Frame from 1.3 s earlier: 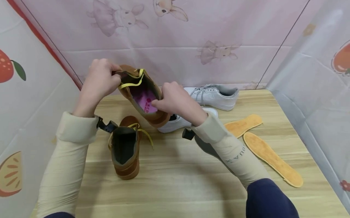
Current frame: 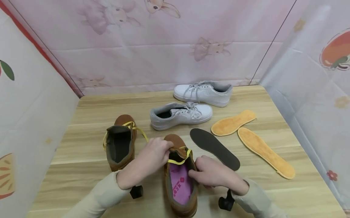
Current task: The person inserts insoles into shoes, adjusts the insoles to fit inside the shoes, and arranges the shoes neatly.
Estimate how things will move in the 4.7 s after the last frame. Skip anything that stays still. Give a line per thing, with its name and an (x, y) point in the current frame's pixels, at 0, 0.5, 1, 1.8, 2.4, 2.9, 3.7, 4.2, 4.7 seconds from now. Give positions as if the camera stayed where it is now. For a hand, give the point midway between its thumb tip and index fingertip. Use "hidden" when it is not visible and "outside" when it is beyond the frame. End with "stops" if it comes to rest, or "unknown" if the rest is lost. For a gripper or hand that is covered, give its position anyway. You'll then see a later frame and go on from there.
brown shoe with yellow laces: (179, 177) (175, 163) (174, 157) (174, 156) (174, 158) (174, 158) (172, 165) stops
left hand: (167, 150) (166, 140) (166, 135) (160, 139) (162, 141) (162, 145) (129, 142) (141, 149) (160, 140)
right hand: (193, 176) (186, 164) (184, 159) (183, 156) (178, 140) (182, 139) (143, 155) (183, 137) (216, 136)

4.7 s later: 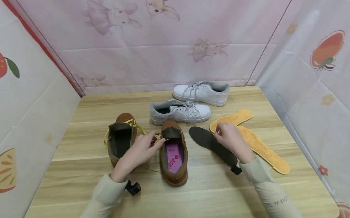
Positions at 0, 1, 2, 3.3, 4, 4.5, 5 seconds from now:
brown shoe with yellow laces: (174, 153) (174, 153) (174, 152) (175, 152) (174, 153) (170, 153) (171, 146)
dark gray insole: (214, 145) (210, 144) (212, 153) (211, 148) (195, 163) (187, 178) (177, 178)
right hand: (214, 133) (207, 142) (205, 143) (203, 137) (185, 143) (181, 165) (175, 169)

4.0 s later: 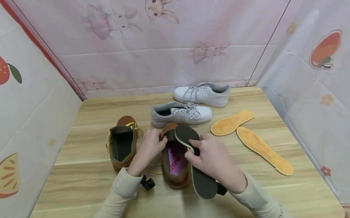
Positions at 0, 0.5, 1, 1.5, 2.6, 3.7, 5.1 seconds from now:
brown shoe with yellow laces: (174, 156) (171, 156) (172, 149) (173, 142) (172, 140) (173, 140) (174, 143)
dark gray insole: (196, 165) (189, 181) (179, 182) (173, 172) (173, 168) (172, 171) (175, 175)
right hand: (186, 145) (182, 168) (177, 172) (171, 158) (168, 151) (169, 155) (171, 168)

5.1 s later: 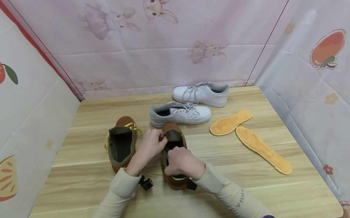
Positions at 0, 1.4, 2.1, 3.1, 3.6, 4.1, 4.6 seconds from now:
dark gray insole: (175, 176) (176, 175) (173, 169) (175, 174) (174, 172) (170, 163) (172, 164)
right hand: (171, 168) (168, 161) (167, 155) (165, 158) (168, 161) (171, 160) (171, 161)

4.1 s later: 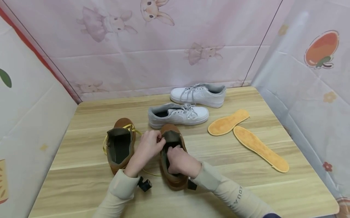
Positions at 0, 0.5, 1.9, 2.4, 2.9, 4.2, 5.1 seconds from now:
brown shoe with yellow laces: (172, 144) (173, 145) (173, 146) (174, 165) (174, 165) (171, 157) (152, 143)
dark gray insole: (169, 163) (170, 165) (169, 168) (173, 169) (173, 168) (147, 147) (147, 147)
left hand: (159, 140) (159, 140) (159, 140) (158, 140) (159, 140) (159, 156) (140, 143)
right hand: (170, 160) (170, 161) (171, 169) (168, 158) (169, 156) (179, 154) (161, 140)

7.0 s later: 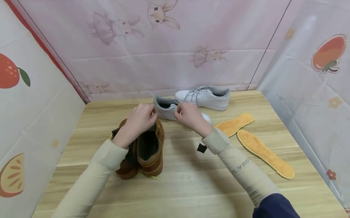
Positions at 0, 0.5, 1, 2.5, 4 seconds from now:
white sneaker: (176, 113) (181, 114) (181, 114) (181, 113) (184, 112)
left hand: (153, 114) (161, 107) (159, 109) (157, 108) (160, 115)
right hand: (174, 114) (185, 113) (187, 119) (187, 120) (194, 111)

